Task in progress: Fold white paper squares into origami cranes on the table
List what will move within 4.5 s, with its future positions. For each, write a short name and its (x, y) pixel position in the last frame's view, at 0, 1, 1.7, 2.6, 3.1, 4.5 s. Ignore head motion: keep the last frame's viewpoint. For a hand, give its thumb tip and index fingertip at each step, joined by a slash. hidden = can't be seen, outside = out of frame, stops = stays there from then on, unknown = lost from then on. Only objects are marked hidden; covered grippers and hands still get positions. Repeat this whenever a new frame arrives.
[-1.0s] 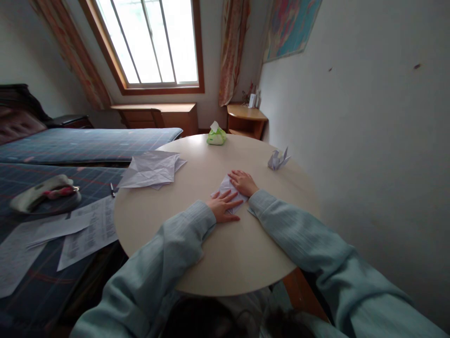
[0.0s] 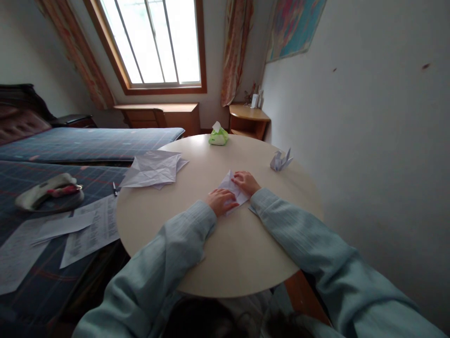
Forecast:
white folded origami paper: (233, 190) (224, 194) (229, 181) (224, 175) (225, 177) (231, 190)
left hand: (238, 205)/(237, 201) (225, 192)/(221, 185) (224, 197)/(228, 180) (211, 176)/(216, 179) (212, 175)/(218, 180) (226, 204)/(228, 189)
right hand: (232, 179)/(232, 178) (227, 186)/(226, 185) (240, 172)/(240, 171) (235, 170)/(233, 168) (234, 175)/(236, 169) (236, 179)/(232, 179)

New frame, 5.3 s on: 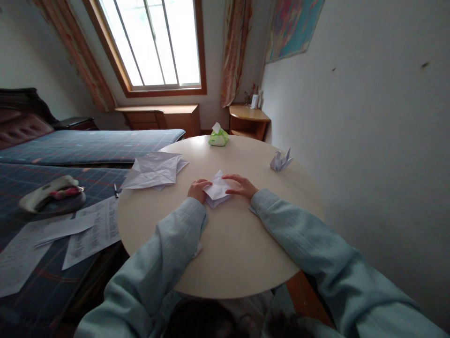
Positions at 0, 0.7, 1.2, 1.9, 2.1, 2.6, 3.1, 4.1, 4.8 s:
white folded origami paper: (218, 190) (219, 189) (220, 190) (223, 188) (223, 187) (224, 186) (221, 187) (222, 181) (222, 181)
left hand: (206, 188)/(213, 185) (214, 192)/(218, 188) (215, 193)/(219, 188) (214, 186)/(216, 187) (213, 189)/(215, 190) (209, 186)/(209, 186) (207, 184)/(207, 187) (228, 198)/(228, 188) (228, 197)/(227, 185)
right hand: (226, 193)/(222, 179) (224, 192)/(218, 187) (225, 191)/(220, 189) (231, 184)/(229, 185) (231, 186)/(229, 187) (233, 181)/(235, 183) (232, 185)/(235, 188) (230, 186)/(230, 184) (233, 179)/(234, 181)

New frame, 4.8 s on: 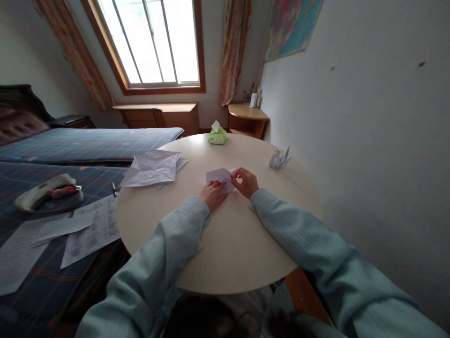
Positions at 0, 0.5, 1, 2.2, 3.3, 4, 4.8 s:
left hand: (228, 195)/(227, 183) (227, 196)/(225, 182) (223, 192)/(217, 175) (219, 194)/(226, 190) (223, 197)/(225, 194) (223, 197)/(229, 195) (223, 195)/(228, 192)
right hand: (232, 177)/(233, 179) (228, 185)/(229, 187) (230, 186)/(221, 187) (230, 185)/(227, 181) (230, 184)/(230, 182) (230, 183)/(229, 181) (229, 179)/(232, 161)

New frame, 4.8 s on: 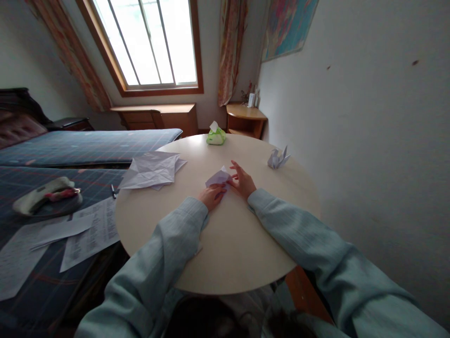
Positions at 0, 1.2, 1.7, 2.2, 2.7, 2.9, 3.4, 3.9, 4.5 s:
white folded origami paper: (220, 179) (218, 190) (218, 195) (218, 195) (219, 185) (220, 182) (222, 179) (225, 179) (218, 179)
left hand: (222, 196)/(227, 192) (219, 185)/(215, 183) (223, 188)/(222, 188) (220, 185)/(221, 186) (216, 183)/(213, 173) (208, 179)/(211, 176) (227, 200)/(233, 195) (227, 200)/(233, 195) (226, 195)/(227, 187)
right hand: (228, 180)/(231, 161) (222, 188)/(224, 192) (221, 190)/(223, 191) (221, 190)/(223, 190) (225, 185)/(226, 188) (227, 184)/(229, 187) (229, 182)/(232, 182) (233, 180)/(237, 174) (227, 185)/(231, 189)

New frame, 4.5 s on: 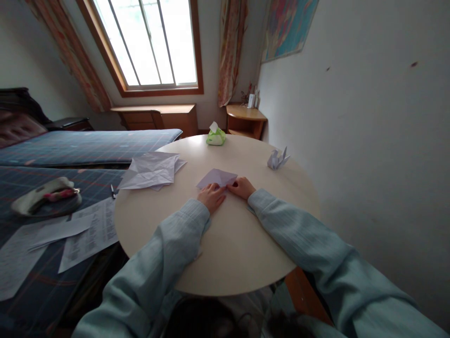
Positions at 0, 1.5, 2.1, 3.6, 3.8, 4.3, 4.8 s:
white folded origami paper: (217, 179) (234, 188) (235, 188) (232, 179) (232, 178) (231, 181) (230, 186)
left hand: (225, 196)/(227, 188) (223, 196)/(225, 192) (222, 196)/(224, 192) (229, 200)/(229, 196) (231, 205)/(235, 200) (233, 210)/(241, 205) (233, 208)/(241, 207)
right hand: (227, 186)/(231, 189) (227, 185)/(221, 181) (227, 187)/(226, 188) (225, 188)/(224, 188) (227, 186)/(225, 186) (225, 185)/(230, 187) (225, 185)/(229, 187)

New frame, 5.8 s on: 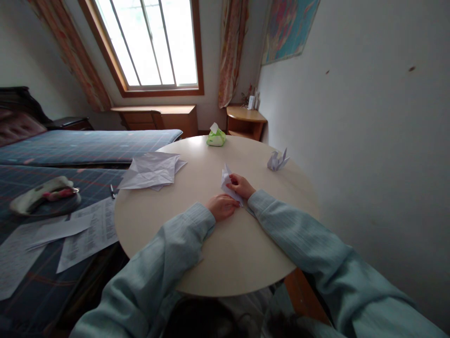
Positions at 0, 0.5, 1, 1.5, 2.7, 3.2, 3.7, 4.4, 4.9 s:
white folded origami paper: (230, 187) (230, 187) (225, 189) (226, 191) (226, 190) (228, 191) (227, 195) stops
left hand: (233, 208)/(241, 208) (233, 207)/(241, 208) (221, 192)/(218, 187) (220, 192)/(220, 191) (220, 193)/(218, 193) (218, 192)/(219, 192) (223, 190)/(223, 190) stops
right hand: (227, 185)/(226, 180) (227, 185)/(225, 180) (224, 192)/(228, 193) (226, 189)/(228, 189) (224, 188)/(228, 189) (225, 190)/(226, 172) (223, 196)/(221, 185) stops

